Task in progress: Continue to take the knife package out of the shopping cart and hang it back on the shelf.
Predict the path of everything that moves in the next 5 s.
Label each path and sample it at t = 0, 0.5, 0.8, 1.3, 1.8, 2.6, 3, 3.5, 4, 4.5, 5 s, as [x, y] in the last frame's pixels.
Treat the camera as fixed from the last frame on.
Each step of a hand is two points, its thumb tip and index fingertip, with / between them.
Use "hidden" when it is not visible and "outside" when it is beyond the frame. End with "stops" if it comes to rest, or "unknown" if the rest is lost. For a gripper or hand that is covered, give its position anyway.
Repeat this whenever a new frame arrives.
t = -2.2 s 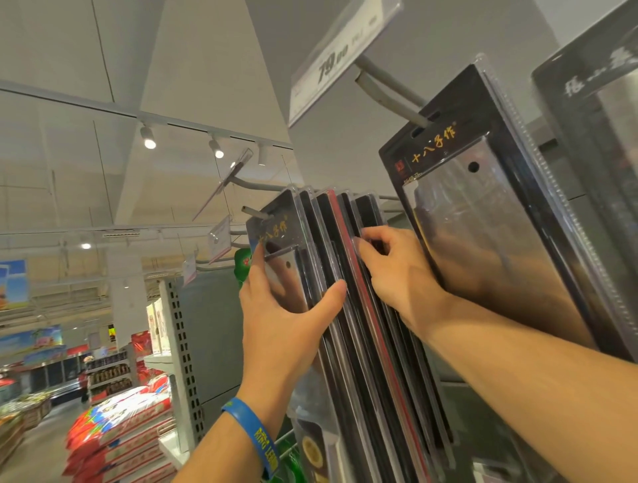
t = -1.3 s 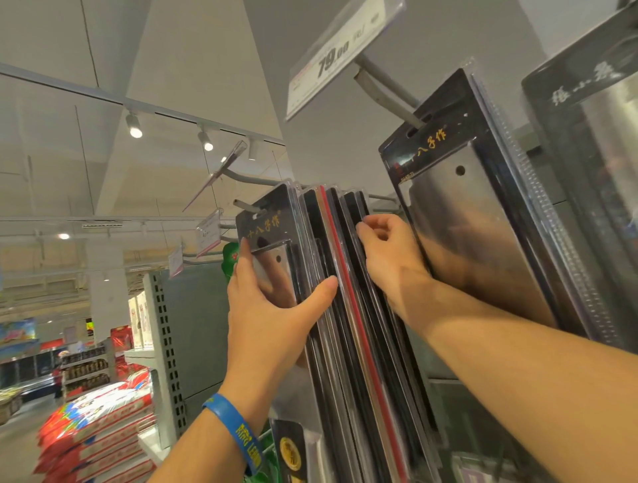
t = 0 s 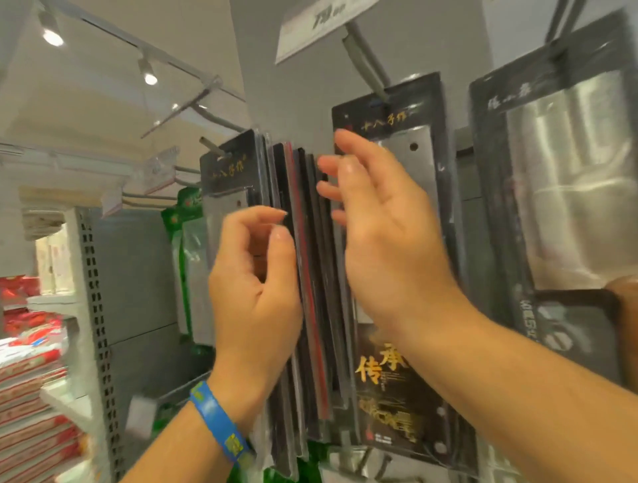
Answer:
black cleaver package with gold characters: [414, 269] [405, 256] [408, 264] [442, 255] [450, 242] [443, 237] [437, 245] [442, 250] [441, 259] [433, 269] [417, 256]
black-handled cleaver package: hidden hidden hidden [460, 230] [482, 201] [460, 251] [452, 260] [489, 263] stops
black-handled cleaver package: hidden hidden hidden hidden hidden hidden [456, 265] [454, 261] [444, 275] [456, 263] [483, 244]
left hand: [286, 228]/[287, 210] [402, 243]/[338, 208] [423, 226]/[342, 195] [475, 228]/[370, 180] [496, 252]/[361, 167] [494, 238]/[349, 153] [484, 237]/[344, 152] [491, 237]/[348, 159] [492, 231]/[354, 167] [500, 233]/[345, 173] [496, 256]/[346, 204]
right hand: [345, 159]/[336, 122] [422, 231]/[469, 172] [403, 238]/[466, 160] [446, 194]/[427, 208] [449, 166]/[425, 182] [441, 175]/[449, 145] [428, 170]/[406, 175] [472, 141]/[452, 149] [429, 187]/[409, 174] [450, 193]/[428, 187] [577, 231]/[547, 243]

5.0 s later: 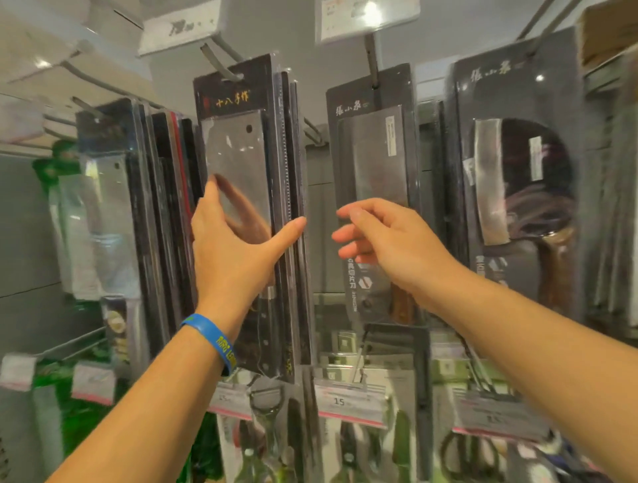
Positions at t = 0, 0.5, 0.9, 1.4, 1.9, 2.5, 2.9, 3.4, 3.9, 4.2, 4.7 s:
black cleaver package with gold characters: [246, 219] [283, 222] hidden hidden hidden hidden hidden hidden hidden hidden hidden
yellow and white knife package: hidden hidden hidden hidden hidden hidden hidden [637, 191] outside outside outside
left hand: [304, 222]/[212, 177] [523, 217]/[533, 216] outside outside/[598, 103] outside outside outside outside [624, 140]/[611, 130] outside [622, 159]/outside
right hand: [354, 209]/[339, 216] [534, 197]/[516, 223] outside outside outside outside outside outside outside outside outside

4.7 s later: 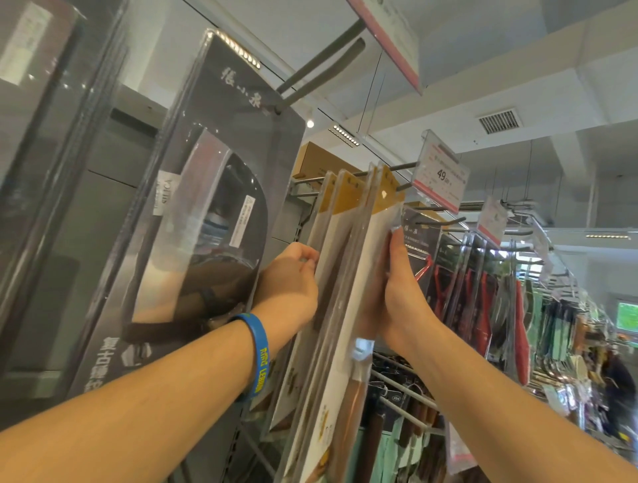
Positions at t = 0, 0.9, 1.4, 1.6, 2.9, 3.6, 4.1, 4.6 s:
yellow and white knife package: [357, 324] [351, 319] [346, 317] [349, 318] [347, 312] [349, 317] [348, 321] [353, 322]
left hand: [306, 256]/[316, 258] [296, 223]/[298, 237] [309, 223]/[312, 242] [350, 228]/[321, 239] [368, 301]/[326, 229] [366, 309]/[331, 227] [373, 312]/[332, 232] [378, 310]/[331, 228]
right hand: [391, 226]/[362, 250] [416, 224]/[364, 250] [411, 224]/[355, 243] [413, 228]/[352, 246] [329, 237]/[394, 210] [338, 236]/[403, 215] [335, 235]/[403, 214] [347, 242]/[414, 220]

